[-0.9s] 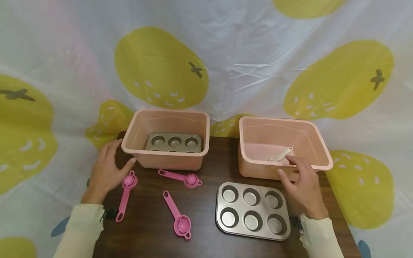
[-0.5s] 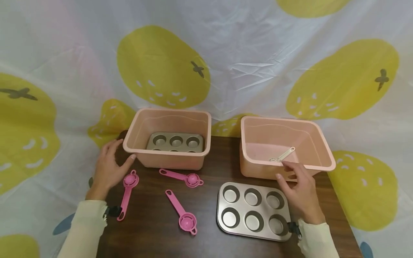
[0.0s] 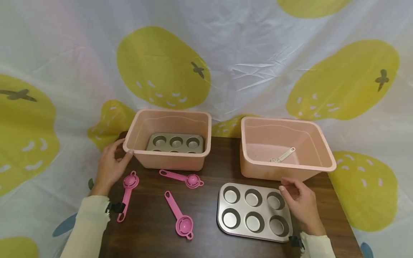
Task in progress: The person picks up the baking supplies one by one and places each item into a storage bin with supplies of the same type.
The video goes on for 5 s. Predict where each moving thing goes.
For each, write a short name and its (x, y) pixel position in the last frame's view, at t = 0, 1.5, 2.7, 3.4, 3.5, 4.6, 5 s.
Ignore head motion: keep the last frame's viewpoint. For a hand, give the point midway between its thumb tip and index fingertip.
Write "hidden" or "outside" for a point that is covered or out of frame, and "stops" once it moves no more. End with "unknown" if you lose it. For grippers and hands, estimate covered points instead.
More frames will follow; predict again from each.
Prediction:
metal six-cup muffin tin: (254, 211) (254, 211) (253, 209) (250, 207) (249, 206) (244, 197) (240, 188)
right hand: (279, 180) (277, 201) (276, 197) (276, 195) (276, 195) (278, 188) (275, 181)

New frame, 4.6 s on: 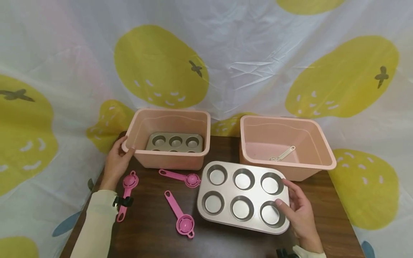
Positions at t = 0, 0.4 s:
metal six-cup muffin tin: (243, 196) (239, 187)

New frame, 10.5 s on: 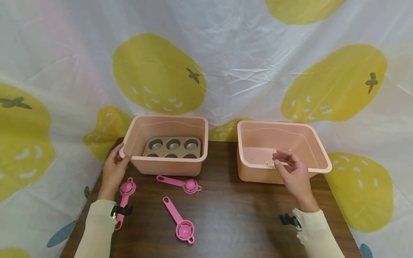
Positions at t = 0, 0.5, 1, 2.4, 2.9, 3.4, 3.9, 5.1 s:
left hand: (133, 145) (131, 148) (128, 155) (129, 186) (131, 189) (133, 184) (134, 186) (141, 182)
right hand: (274, 155) (289, 156) (298, 157) (318, 161) stops

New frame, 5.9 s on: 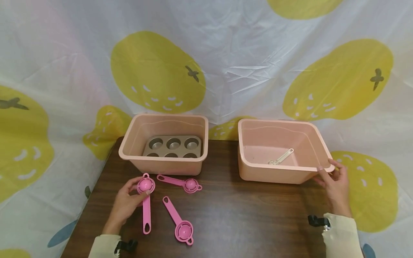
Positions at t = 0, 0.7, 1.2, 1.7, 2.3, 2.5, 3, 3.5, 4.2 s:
pink egg separator: (146, 196) (158, 197) (169, 198) (177, 196) (190, 193) (195, 191) (206, 183) (218, 171) (230, 154)
left hand: (153, 181) (163, 182) (172, 183) (180, 180) (191, 177) (196, 174) (207, 168) (218, 158) (228, 142)

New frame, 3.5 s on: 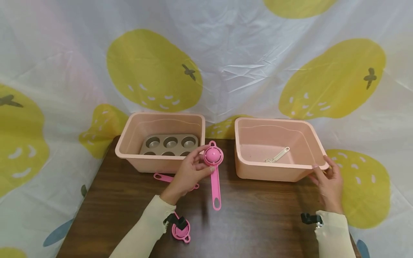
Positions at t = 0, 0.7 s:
pink egg separator: (214, 169) (226, 152)
left hand: (215, 156) (224, 140)

